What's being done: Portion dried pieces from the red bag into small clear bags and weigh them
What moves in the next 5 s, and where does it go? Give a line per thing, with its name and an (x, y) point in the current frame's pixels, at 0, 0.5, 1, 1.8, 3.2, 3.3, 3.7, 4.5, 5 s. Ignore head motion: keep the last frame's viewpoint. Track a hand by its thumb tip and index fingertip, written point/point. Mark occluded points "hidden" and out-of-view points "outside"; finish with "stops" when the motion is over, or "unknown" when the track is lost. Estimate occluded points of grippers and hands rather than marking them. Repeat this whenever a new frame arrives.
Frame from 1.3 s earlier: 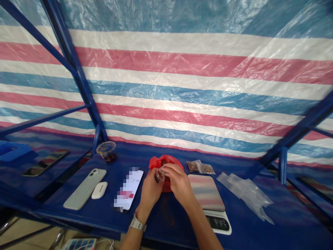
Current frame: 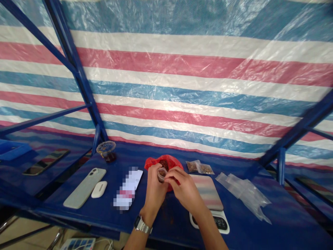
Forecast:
small clear zip bag: (162, 175) (199, 194) (199, 194) (199, 194) (169, 171) (171, 170) (183, 175) (205, 194) (205, 194)
left hand: (165, 177)/(162, 166) (175, 182)/(165, 162) (173, 177)/(167, 163) (177, 178)/(178, 172) unknown
right hand: (169, 177)/(165, 182) (209, 185)/(207, 188) (222, 173)/(220, 172) (207, 185)/(205, 187) (174, 168)/(172, 164) (177, 167)/(176, 163) (190, 170)/(190, 168) (217, 176)/(213, 174) (212, 175)/(207, 174)

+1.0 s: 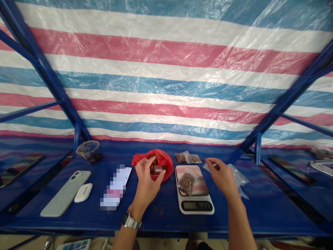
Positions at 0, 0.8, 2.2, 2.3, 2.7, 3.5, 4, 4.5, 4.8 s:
small clear zip bag: (186, 183) (186, 183) (157, 165) (159, 164) (170, 168) (193, 182) (193, 182) (186, 179) (177, 177)
left hand: (161, 170)/(155, 157) (165, 171)/(166, 165) unknown
right hand: (207, 161)/(206, 161) (194, 174)/(192, 176) (162, 162)/(160, 158) (165, 160)/(164, 156) (177, 162)/(177, 160) (203, 164)/(200, 163) (198, 164)/(194, 163) (192, 167)/(191, 169) (180, 169)/(180, 164)

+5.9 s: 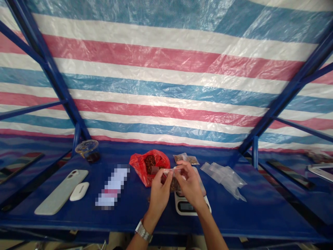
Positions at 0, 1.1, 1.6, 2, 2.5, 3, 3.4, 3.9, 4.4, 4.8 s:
small clear zip bag: (173, 181) (172, 186) (195, 171) (177, 160) (185, 160) stops
small clear zip bag: hidden hidden hidden hidden hidden (217, 168) (168, 198) (142, 175) (143, 168) (144, 166)
left hand: (173, 172)/(173, 175) (172, 178)/(172, 179) (162, 173)/(165, 169) (157, 178)/(163, 177) (155, 178)/(162, 179) (157, 181)/(165, 182) (177, 207)/(169, 175) (147, 175)/(146, 175) (146, 168)/(147, 167) (148, 165)/(149, 162)
right hand: (175, 169)/(177, 163) (173, 176)/(176, 168) (200, 158)/(203, 156) (179, 153)/(177, 155) (220, 167)/(213, 166) (220, 164)/(216, 166) (173, 190)/(169, 196) (157, 172)/(151, 171) (160, 161)/(157, 156) (160, 161)/(158, 158)

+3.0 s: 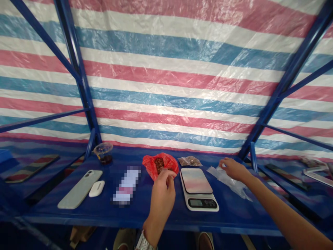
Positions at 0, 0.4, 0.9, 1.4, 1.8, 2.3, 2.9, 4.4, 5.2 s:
small clear zip bag: (221, 171) (181, 190) (154, 174) (154, 169) (154, 167) (154, 166) (159, 172) (155, 172) (153, 173)
left hand: (171, 175)/(177, 176) (190, 196)/(180, 171) (159, 174)/(157, 174) (157, 169)/(157, 168) (158, 166)/(158, 163) (155, 169)/(156, 163) (156, 173)/(159, 165) (157, 175)/(158, 173) (154, 174)/(156, 172)
right hand: (223, 167)/(219, 168) (185, 183)/(182, 187) (166, 172)/(161, 171) (168, 163)/(165, 159) (167, 164)/(165, 161) (167, 165)/(163, 162) (166, 170)/(160, 166) (170, 175)/(160, 170) (166, 171)/(160, 164)

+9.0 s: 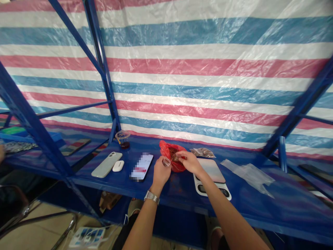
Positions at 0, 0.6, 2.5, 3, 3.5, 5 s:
small clear zip bag: (166, 162) (169, 164) hidden (166, 160) (163, 159) (178, 159)
small clear scoop cup: (176, 158) (171, 160) (174, 157) (169, 157) (174, 154) hidden
right hand: (179, 159)/(174, 155) (176, 160)/(169, 160) (178, 158)/(175, 154) (172, 158)/(167, 155) (176, 155)/(174, 151) (183, 150)/(183, 145)

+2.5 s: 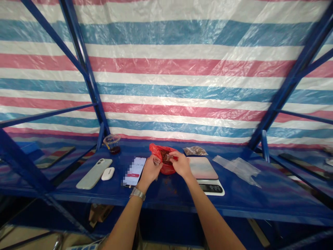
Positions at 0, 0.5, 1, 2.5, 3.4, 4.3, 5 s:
small clear zip bag: hidden (160, 162) (156, 161) (172, 160) (169, 158) (202, 168) (202, 168)
right hand: (172, 159)/(168, 155) (166, 159)/(160, 157) (170, 156)/(167, 152) (176, 150)/(177, 145) (172, 151)/(172, 150) (218, 159)/(213, 158) (214, 162)/(211, 161)

